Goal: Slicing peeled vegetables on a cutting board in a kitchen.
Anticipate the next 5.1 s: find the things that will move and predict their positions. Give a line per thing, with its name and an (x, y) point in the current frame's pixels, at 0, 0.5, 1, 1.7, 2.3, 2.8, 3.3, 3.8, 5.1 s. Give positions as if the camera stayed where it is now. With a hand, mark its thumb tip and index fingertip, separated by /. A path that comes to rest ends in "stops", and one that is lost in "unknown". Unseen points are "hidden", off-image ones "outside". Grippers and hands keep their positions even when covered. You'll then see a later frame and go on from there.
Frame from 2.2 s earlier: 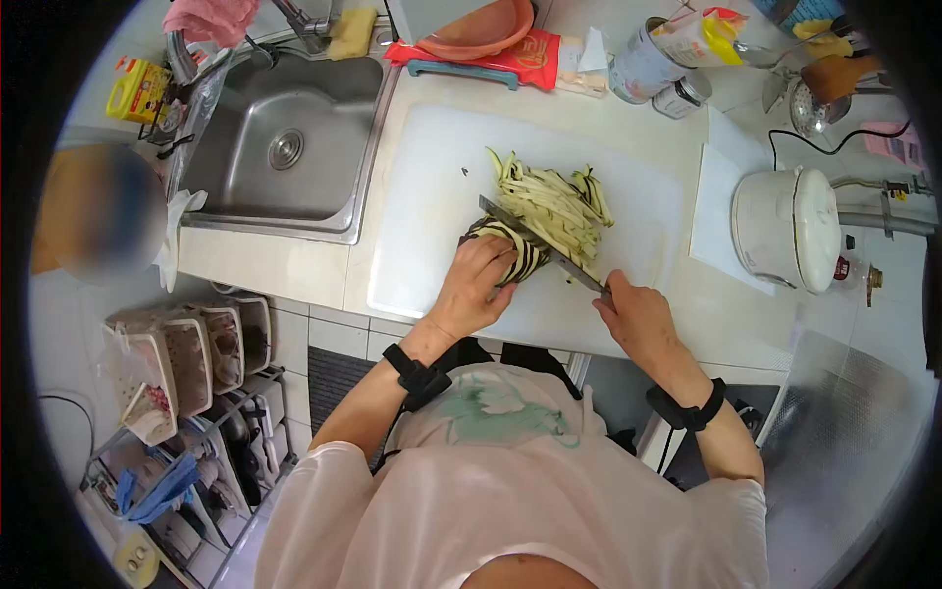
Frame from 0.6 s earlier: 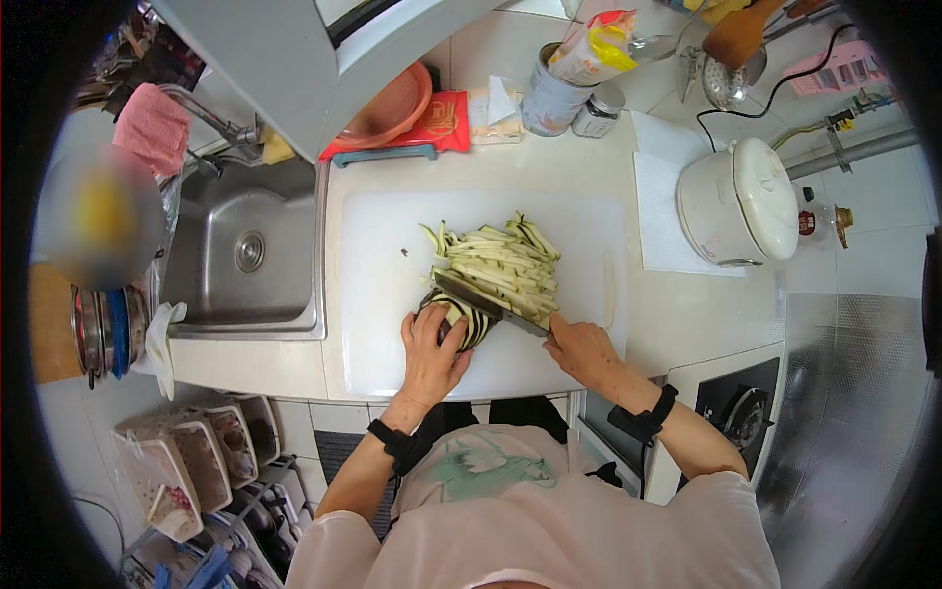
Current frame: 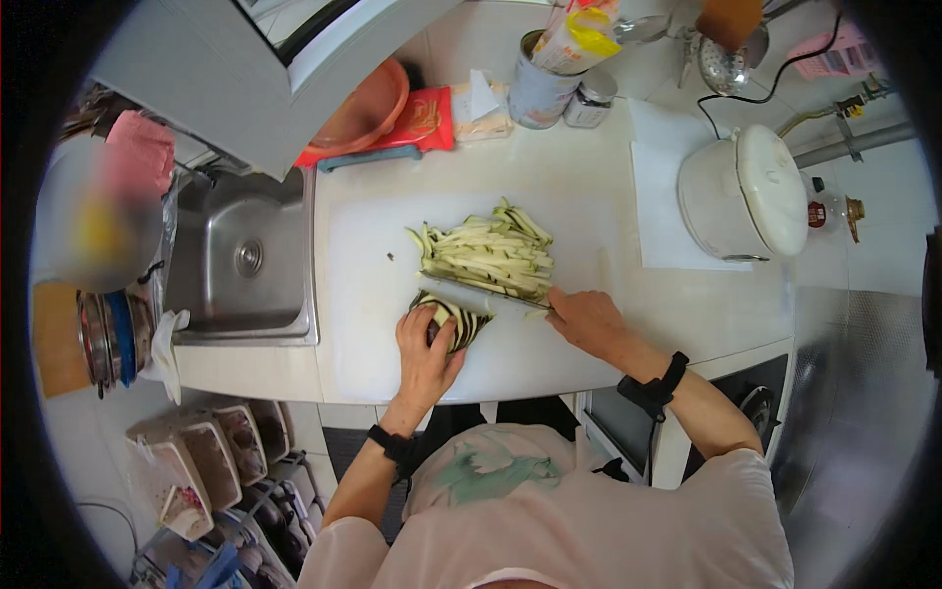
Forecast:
kitchen knife: (492, 297) (490, 290) (501, 311) (480, 286) (469, 293) (493, 305) (463, 288) (488, 309) (454, 297)
left hand: (460, 351)/(455, 320) (458, 343)/(447, 312) (457, 335)/(455, 309) (460, 333)/(455, 306) (459, 334)/(456, 307) (452, 333)/(452, 308) stops
right hand: (551, 318)/(562, 306) (552, 324)/(564, 310) (565, 347)/(581, 338) (536, 325)/(550, 313) (522, 331)/(534, 321) (559, 347)/(573, 334) (514, 330)/(528, 321) (554, 351)/(566, 340) (507, 336)/(518, 326)

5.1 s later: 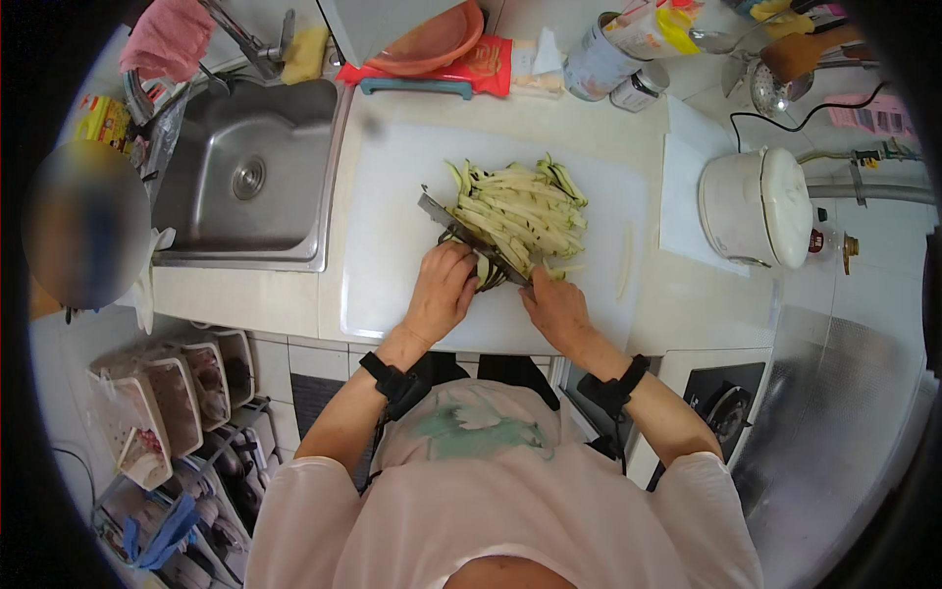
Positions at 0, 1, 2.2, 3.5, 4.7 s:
kitchen knife: (478, 244) (485, 246) (463, 263) (487, 248) (478, 265)
stack of eggplant slices: (475, 262) (471, 266) (450, 273) (463, 266) (459, 270)
left hand: (474, 283)/(478, 257) (467, 290)/(477, 263) (448, 289)/(450, 266) (461, 291)/(470, 269) (455, 290)/(464, 272)
right hand: (526, 293)/(538, 283) (527, 298)/(541, 290) (517, 307)/(528, 300) (534, 301)/(550, 292) (526, 315)/(539, 308)

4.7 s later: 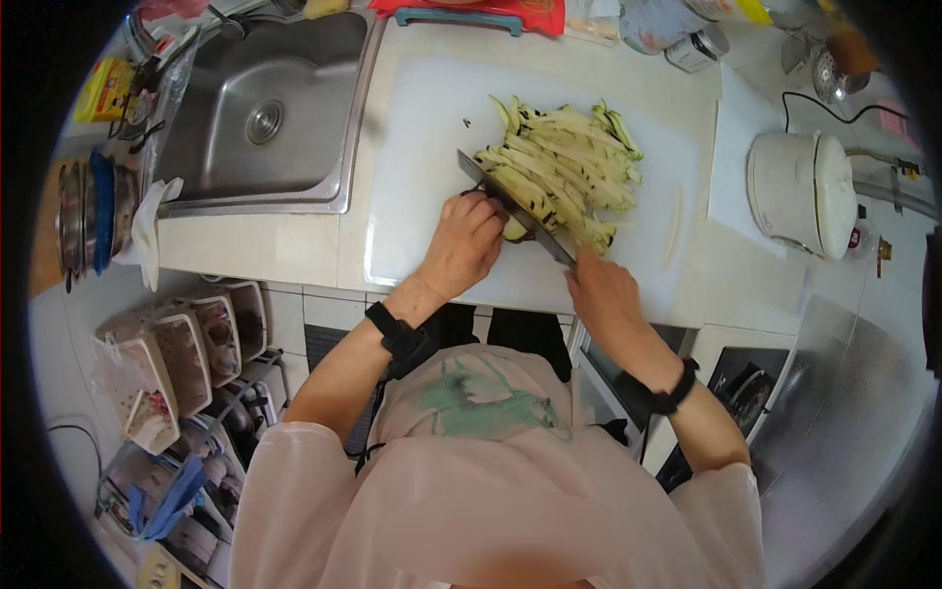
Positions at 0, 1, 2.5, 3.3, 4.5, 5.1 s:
kitchen knife: (521, 214) (522, 190) (524, 225) (513, 192) (523, 236) (479, 207)
stack of eggplant slices: (500, 218) (498, 215) (491, 222) (488, 222) (484, 221) (476, 224)
left hand: (494, 239)/(507, 219) (499, 245)/(508, 223) (475, 247)/(494, 219) (482, 244)/(496, 221) (481, 254)/(501, 231) (470, 252)/(484, 234)
right hand: (571, 272)/(585, 266) (558, 261)/(575, 254) (570, 290)/(588, 287) (550, 261)/(569, 256) (580, 297)/(591, 285) (529, 266)/(541, 257)

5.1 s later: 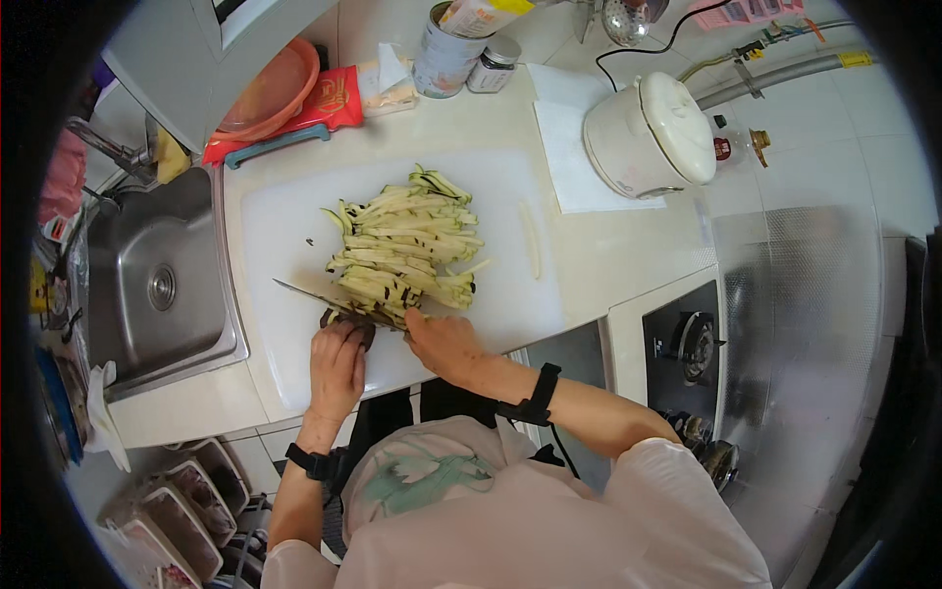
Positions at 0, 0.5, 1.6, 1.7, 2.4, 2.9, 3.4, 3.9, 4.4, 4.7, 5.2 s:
kitchen knife: (347, 308) (349, 326) (375, 310) (375, 309) (377, 313) (376, 323) (356, 313) (378, 298) (380, 297) (376, 297) (381, 310)
small eggplant chunk: hidden hidden hidden hidden hidden hidden hidden hidden (294, 338) (278, 333) (250, 323)
left hand: (357, 350)/(359, 331) (347, 350)/(349, 332) (354, 345)/(352, 331) (354, 346)/(351, 331) (355, 347)/(351, 329) (357, 350)/(356, 330) (345, 340)/(340, 326) (328, 328)/(322, 319) (318, 323)/(311, 306) (287, 305)/(288, 294) (366, 352)/(345, 327)
right hand: (412, 340)/(419, 327) (428, 353)/(428, 343) (447, 342)/(458, 325) (447, 343)/(458, 325) (447, 341)/(458, 329) (449, 345)/(457, 336) (429, 337)/(435, 327) (446, 341)/(459, 324) (447, 342)/(459, 324) (444, 341)/(455, 327) (449, 349)/(462, 333)

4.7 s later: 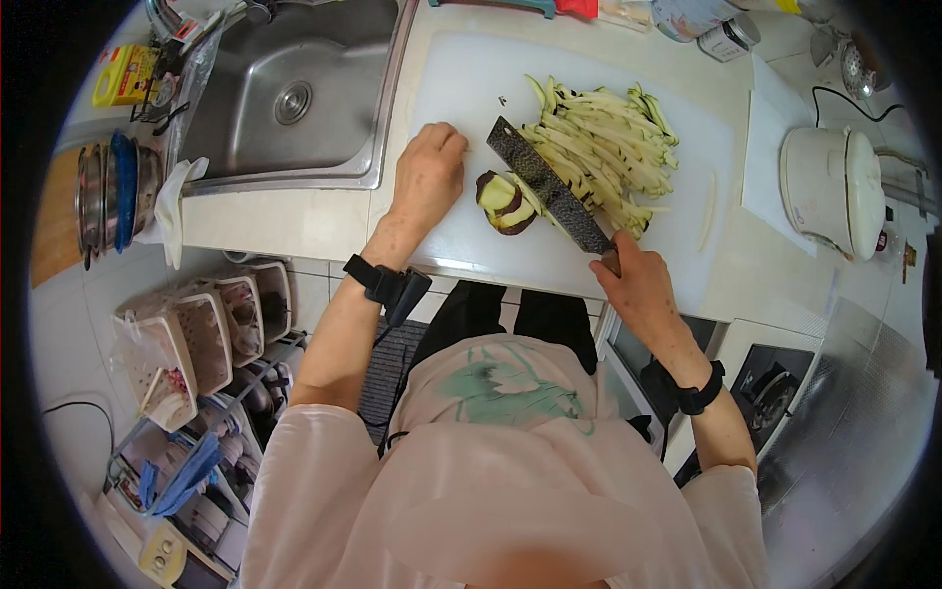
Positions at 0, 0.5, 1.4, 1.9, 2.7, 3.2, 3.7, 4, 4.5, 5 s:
kitchen knife: (551, 188) (550, 204) (552, 214) (541, 211) (527, 202) (548, 208) (516, 200) (537, 226) (515, 195) (523, 216)
stack of eggplant slices: (506, 203) (511, 204) (512, 204) (514, 203) (512, 207) (511, 209) (512, 214) (509, 219) stops
small eggplant chunk: (465, 162) (446, 135) stops
left hand: (448, 155)/(457, 143) (512, 238)/(506, 202) (507, 234)/(515, 216) (508, 236)/(519, 216) (505, 230)/(513, 211) (501, 229)/(506, 210) (501, 233)/(506, 215) stops
right hand: (598, 265)/(615, 256) (599, 275)/(620, 266) (603, 280)/(623, 273) (590, 273)/(606, 262) (580, 264)/(594, 255) (600, 275)/(617, 267) (570, 259)/(584, 250) (598, 280)/(615, 273) (567, 260)/(584, 250) (585, 273)/(599, 265)

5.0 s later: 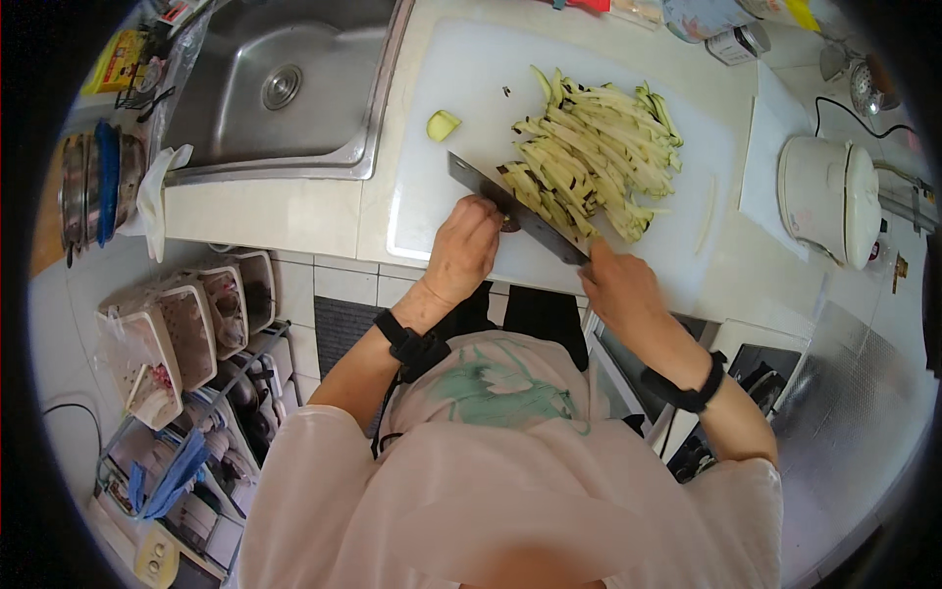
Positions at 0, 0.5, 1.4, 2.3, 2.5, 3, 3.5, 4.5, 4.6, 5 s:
kitchen knife: (520, 212) (521, 194) (530, 219) (519, 186) (522, 230) (522, 219) (538, 171) (547, 180) stops
small eggplant chunk: (443, 125) (443, 125) (443, 125) (443, 125) (443, 125) (442, 130) (407, 153) (482, 191) (479, 186) (492, 194)
left hand: (494, 231)/(501, 216) (485, 233)/(491, 219) (489, 241)/(498, 222) (488, 239)/(500, 223) (413, 178)/(414, 150) (435, 139)/(441, 117) (397, 164)/(410, 145) (471, 195)/(476, 183) (467, 195)/(470, 185) (479, 230)/(490, 213)
right hand: (582, 272)/(597, 264) (582, 262)/(602, 252) (589, 282)/(608, 273) (562, 261)/(580, 251) (584, 282)/(601, 272) (579, 275)/(594, 265) (583, 236)/(602, 232) (589, 256)/(606, 243) stops

